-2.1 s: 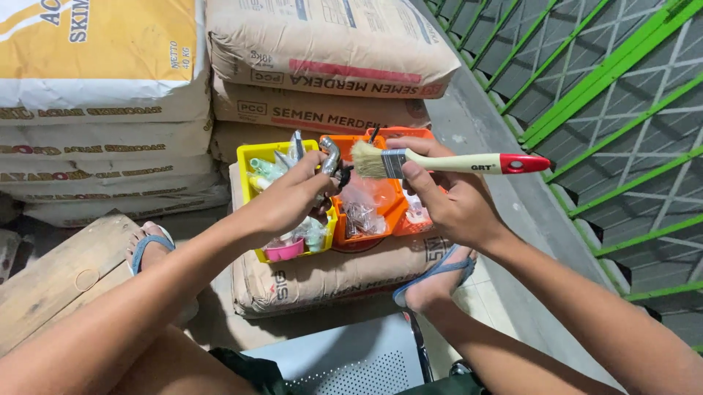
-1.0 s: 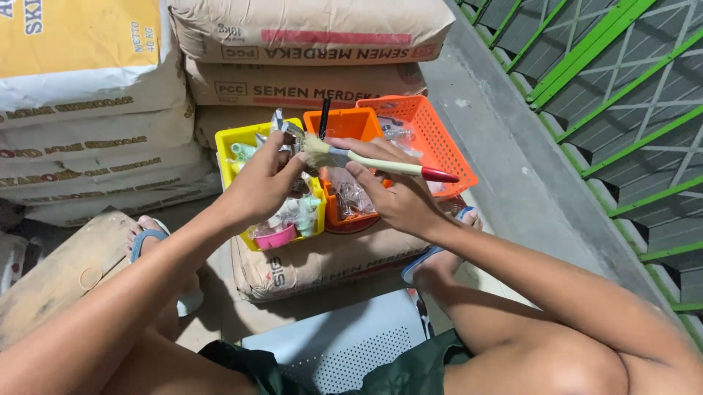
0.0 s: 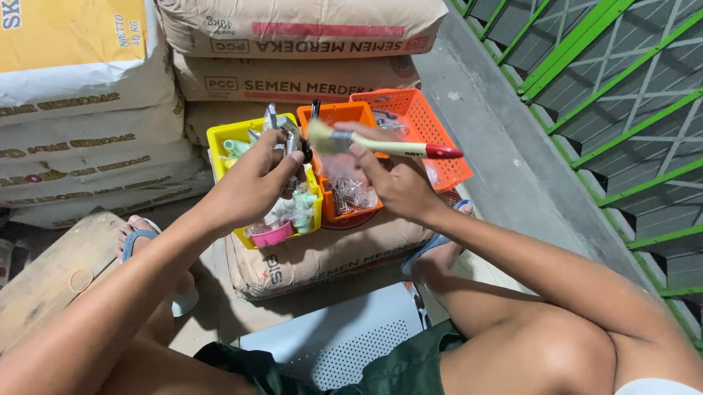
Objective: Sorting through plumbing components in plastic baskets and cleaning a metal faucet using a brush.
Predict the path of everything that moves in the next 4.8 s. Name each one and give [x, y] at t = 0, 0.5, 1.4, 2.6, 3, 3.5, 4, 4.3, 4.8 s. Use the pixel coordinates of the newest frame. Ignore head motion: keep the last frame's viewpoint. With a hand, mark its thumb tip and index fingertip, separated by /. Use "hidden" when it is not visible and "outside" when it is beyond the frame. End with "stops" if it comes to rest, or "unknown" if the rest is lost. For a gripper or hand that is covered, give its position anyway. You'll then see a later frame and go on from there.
paintbrush with cream and red handle: [384, 146] [384, 152] [403, 141] [417, 126] [416, 124] [425, 126] [391, 192] [388, 207] [395, 193]
chrome faucet with black lever: [294, 145] [295, 140] [312, 157] [314, 146] [332, 165] [327, 156] [314, 158] [299, 149] [308, 152]
left hand: [295, 156]/[294, 148] [291, 148]/[302, 152] [313, 177]/[309, 163] [303, 147]/[317, 165] [318, 174]/[331, 154] [309, 154]/[322, 135] [305, 133]/[304, 130] [280, 133]/[301, 120] [287, 133]/[303, 127]
right hand: [354, 141]/[338, 114] [356, 147]/[341, 123] [366, 143]/[347, 113] [383, 129]/[363, 110] [393, 120]/[372, 121] [405, 116]/[383, 117] [347, 188]/[325, 169] [351, 197]/[338, 181] [354, 173]/[334, 150]

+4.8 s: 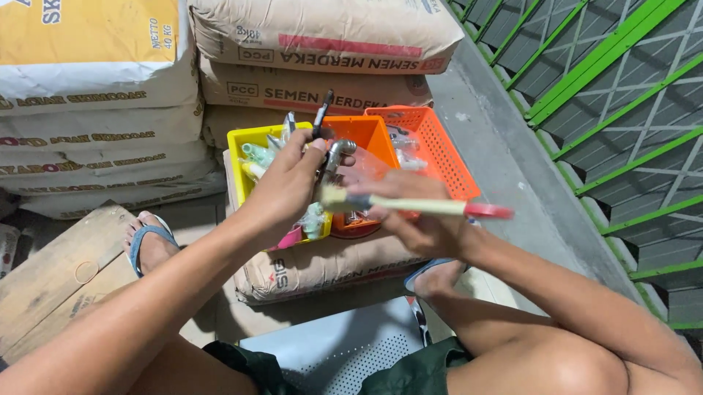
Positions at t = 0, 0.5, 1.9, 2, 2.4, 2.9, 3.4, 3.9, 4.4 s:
paintbrush with cream and red handle: [415, 205] [403, 225] [406, 220] [415, 205] [411, 210] [414, 213] [428, 180] [432, 188] [440, 162]
chrome faucet with black lever: [331, 161] [326, 162] [322, 153] [321, 157] [321, 160] [327, 166] [335, 173] [337, 184] [332, 175]
left hand: [313, 142]/[326, 137] [307, 140]/[316, 144] [306, 128]/[341, 145] [302, 129]/[337, 143] [308, 138]/[340, 149] [318, 144]/[343, 157] [316, 146]/[341, 168] [321, 148]/[340, 188] [321, 140]/[333, 186]
right hand: [377, 184]/[360, 161] [362, 224]/[340, 203] [366, 209]/[351, 191] [375, 195]/[360, 174] [374, 204]/[357, 179] [385, 204]/[366, 175] [395, 175]/[381, 149] [391, 181]/[367, 157] [400, 160]/[384, 131]

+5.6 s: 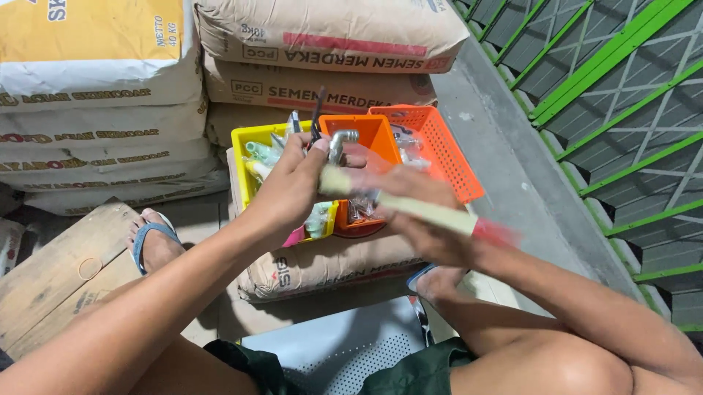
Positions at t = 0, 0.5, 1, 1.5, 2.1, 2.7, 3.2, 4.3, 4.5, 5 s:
paintbrush with cream and red handle: [415, 208] [410, 236] [440, 194] [431, 198] [438, 195] [448, 153] [437, 168] [442, 159] [448, 171] [465, 191]
chrome faucet with black lever: [333, 154] [329, 157] [338, 163] [348, 175] [349, 171] [350, 168] [338, 162] [311, 151] [326, 157] [366, 159]
left hand: [318, 140]/[327, 142] [319, 136]/[328, 136] [332, 150]/[351, 149] [339, 153]/[359, 168] [356, 178]/[359, 191] [349, 170]/[352, 200] [337, 162]/[340, 179] [313, 147]/[322, 153] [330, 150]/[335, 144] [349, 166]/[358, 159]
right hand: [378, 203]/[358, 180] [363, 224]/[344, 203] [392, 188]/[379, 163] [396, 182]/[383, 158] [398, 178]/[386, 156] [417, 153]/[395, 138] [400, 167]/[380, 148] [405, 154]/[387, 121] [409, 170]/[385, 141] [428, 178]/[403, 151]

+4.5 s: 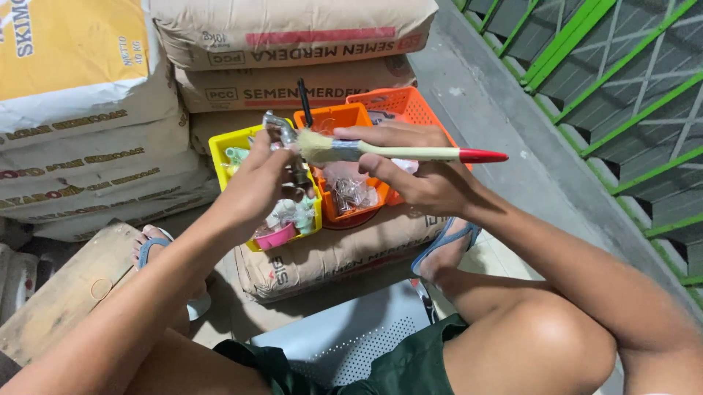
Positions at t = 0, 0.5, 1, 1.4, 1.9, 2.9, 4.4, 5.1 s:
paintbrush with cream and red handle: [400, 151] [421, 169] [416, 152] [420, 151] [388, 217] [358, 159] [316, 161] [260, 131]
chrome faucet with black lever: [292, 154] [332, 150] [314, 155] [305, 153] [300, 146] [288, 163] [347, 151] [358, 146]
left hand: [293, 146]/[301, 139] [313, 159]/[325, 151] [310, 166]/[324, 137] [299, 124]/[327, 160] [265, 106]/[312, 166] [294, 104]/[327, 146] [322, 145]/[244, 60] [273, 125]/[286, 130]
right hand: [363, 156]/[334, 130] [383, 160]/[355, 138] [381, 152]/[358, 121] [384, 150]/[364, 114] [349, 209]/[320, 177] [342, 166]/[328, 194] [345, 143]/[346, 164] [362, 144]/[350, 155]

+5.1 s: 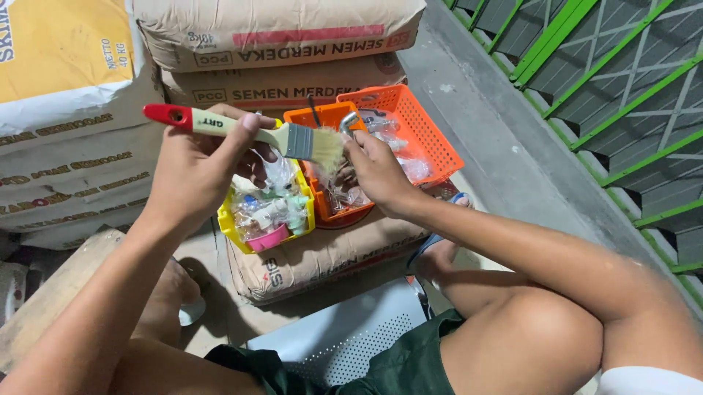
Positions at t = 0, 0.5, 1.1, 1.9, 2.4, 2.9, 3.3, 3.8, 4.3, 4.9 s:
paintbrush with cream and red handle: [244, 128] [254, 135] [262, 150] [275, 166] [283, 167] [265, 145] [269, 147] [266, 135] [280, 149] [259, 136]
chrome faucet with black lever: [346, 143] [352, 166] [340, 162] [350, 174] [376, 174] [347, 165] [352, 156] [353, 141] [365, 148] [359, 155]
left hand: [257, 122]/[270, 128] [280, 145]/[287, 133] [284, 154]/[295, 136] [289, 172]/[305, 152] [305, 171]/[320, 146] [288, 146]/[296, 127] [287, 147]/[296, 131] [289, 139]/[296, 121] [300, 150]/[310, 131] [295, 142]/[302, 128]
right hand: [350, 141]/[339, 152] [349, 148]/[333, 156] [341, 160]/[336, 152] [350, 167]/[344, 176] [376, 178]/[370, 183] [342, 162]/[337, 168] [347, 151]/[335, 153] [354, 141]/[353, 146] [361, 142]/[354, 146] [356, 150]/[353, 153]

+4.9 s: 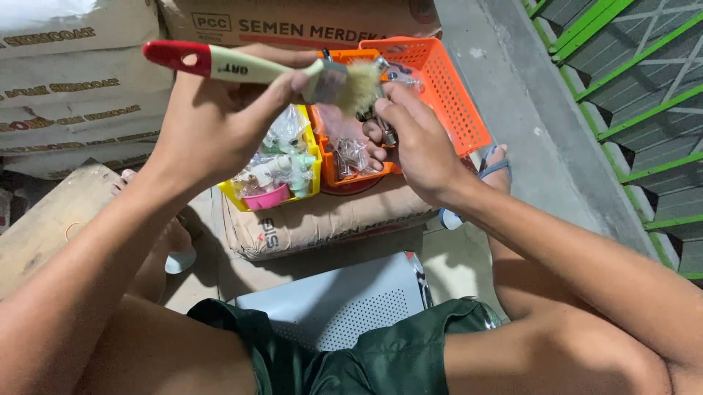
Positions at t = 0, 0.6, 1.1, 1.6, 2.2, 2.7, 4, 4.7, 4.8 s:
paintbrush with cream and red handle: [264, 72] [274, 79] [230, 55] [228, 51] [267, 88] [268, 99] [258, 66] [273, 81] [251, 63]
chrome faucet with black lever: [382, 115] [381, 120] [355, 118] [375, 89] [390, 112] [377, 130] [394, 116] [396, 128] [383, 116]
left hand: [310, 86]/[320, 70] [303, 94]/[316, 77] [275, 63]/[282, 42] [277, 59]/[285, 43] [307, 104]/[321, 85] [311, 118]/[327, 94] [301, 79]/[314, 64] [313, 88]/[326, 74] [298, 78]/[305, 57]
right hand: [380, 109]/[375, 112] [377, 113]/[359, 106] [353, 133]/[339, 102] [377, 106]/[369, 84] [389, 91]/[368, 108] [380, 103]/[362, 98] [390, 89]/[381, 115] [366, 125]/[352, 102] [362, 122]/[356, 112]

